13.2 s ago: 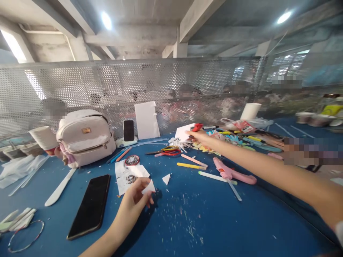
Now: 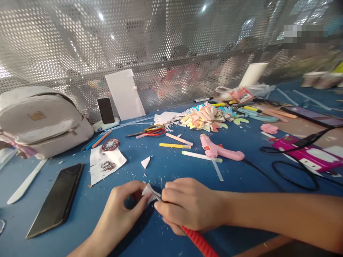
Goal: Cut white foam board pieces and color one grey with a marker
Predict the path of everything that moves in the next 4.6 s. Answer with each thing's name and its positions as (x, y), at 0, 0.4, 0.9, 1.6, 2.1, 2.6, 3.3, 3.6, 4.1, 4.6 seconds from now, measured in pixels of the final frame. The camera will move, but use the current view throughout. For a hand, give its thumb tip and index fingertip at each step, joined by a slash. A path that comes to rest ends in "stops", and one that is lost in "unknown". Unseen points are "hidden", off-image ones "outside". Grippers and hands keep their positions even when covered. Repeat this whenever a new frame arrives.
red utility knife: (193, 236) (190, 238) (184, 236) (180, 242) (185, 239) (189, 221) (182, 233) (186, 237) (180, 237) (190, 210)
small zigzag white foam piece: (150, 193) (149, 194) (149, 195) (147, 195) (149, 195) (145, 193) (146, 196) (145, 197) (145, 198) (141, 199)
left hand: (149, 192)/(147, 203) (149, 191)/(149, 204) (151, 192)/(150, 206) (149, 191)/(147, 205) (150, 191)/(150, 203) (144, 188)/(139, 203) (145, 193)/(142, 205) (146, 195)/(139, 205) (147, 194)/(139, 205) (145, 197)/(136, 198)
right hand: (164, 213)/(160, 209) (163, 214)/(160, 209) (159, 218)/(159, 210) (159, 216)/(160, 215) (168, 222)/(165, 217) (168, 207)/(160, 202) (166, 215)/(164, 217) (168, 215)/(166, 219) (174, 220)/(171, 229) (173, 204)/(166, 199)

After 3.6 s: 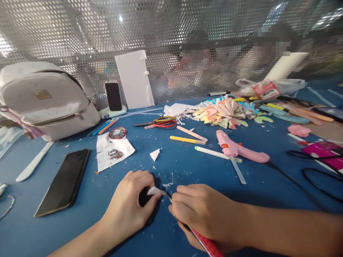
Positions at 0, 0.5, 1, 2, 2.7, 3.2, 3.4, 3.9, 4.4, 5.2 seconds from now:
red utility knife: (203, 241) (195, 240) (213, 215) (225, 184) (231, 186) (237, 185) (239, 186) (233, 189) (235, 192) (233, 192)
small zigzag white foam piece: (155, 191) (156, 193) (150, 192) (161, 185) (160, 181) (145, 180) stops
notched white foam board offcut: (178, 109) (178, 109) (178, 109) (178, 109) (178, 109) (178, 109) (178, 109) (178, 109) (191, 108) (180, 88)
left hand: (156, 190)/(149, 199) (158, 188)/(149, 199) (155, 192)/(146, 191) (165, 188)/(166, 181) (167, 184)/(168, 186) (154, 164)/(154, 167) (153, 164)/(154, 167) (175, 132)/(174, 131) (188, 114)/(187, 109) (181, 80)/(179, 75)
right hand: (181, 214)/(179, 218) (188, 220)/(185, 229) (190, 204)/(183, 199) (191, 188)/(190, 184) (193, 186)/(193, 181) (195, 179)/(197, 176) (197, 181)/(197, 177) (196, 185)/(196, 180) stops

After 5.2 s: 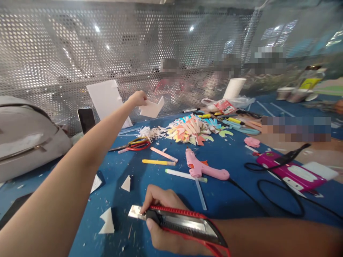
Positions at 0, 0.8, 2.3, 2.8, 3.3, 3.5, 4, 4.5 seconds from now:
red utility knife: (181, 224) (177, 213) (145, 225) (149, 226) (154, 229) (163, 234) (186, 229) (185, 219)
small white foam triangle: (126, 184) (126, 184) hidden hidden (130, 226) (130, 226) (131, 231) (128, 238)
notched white foam board offcut: (153, 109) (144, 115) stops
left hand: (150, 102)/(149, 98) (112, 184)/(118, 181) unknown
right hand: (149, 222)/(147, 215) (141, 215)/(144, 215) (141, 222)/(136, 225) unknown

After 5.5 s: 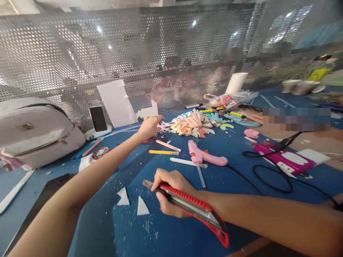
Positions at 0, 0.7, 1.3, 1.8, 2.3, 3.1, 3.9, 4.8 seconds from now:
red utility knife: (186, 205) (186, 210) (186, 211) (179, 183) (184, 206) (151, 219) (163, 230) (171, 235)
small zigzag white foam piece: (123, 197) (123, 196) (118, 193) (128, 203) (141, 214) (143, 212) (142, 210) (140, 210)
small white foam triangle: (142, 207) (142, 207) (142, 207) (147, 186) stops
left hand: (165, 129)/(164, 123) (123, 202)/(129, 184) (114, 206)/(121, 175) (126, 211)/(130, 191) (136, 237)/(136, 210) (130, 238)/(139, 217) (129, 234)/(140, 216) (125, 230)/(141, 217)
right hand: (159, 195)/(156, 191) (158, 203)/(152, 200) (160, 218)/(151, 216) (151, 179)/(153, 179) (154, 206)/(151, 206) (153, 230)/(161, 235) (155, 228)/(151, 233) (160, 230)/(154, 235)

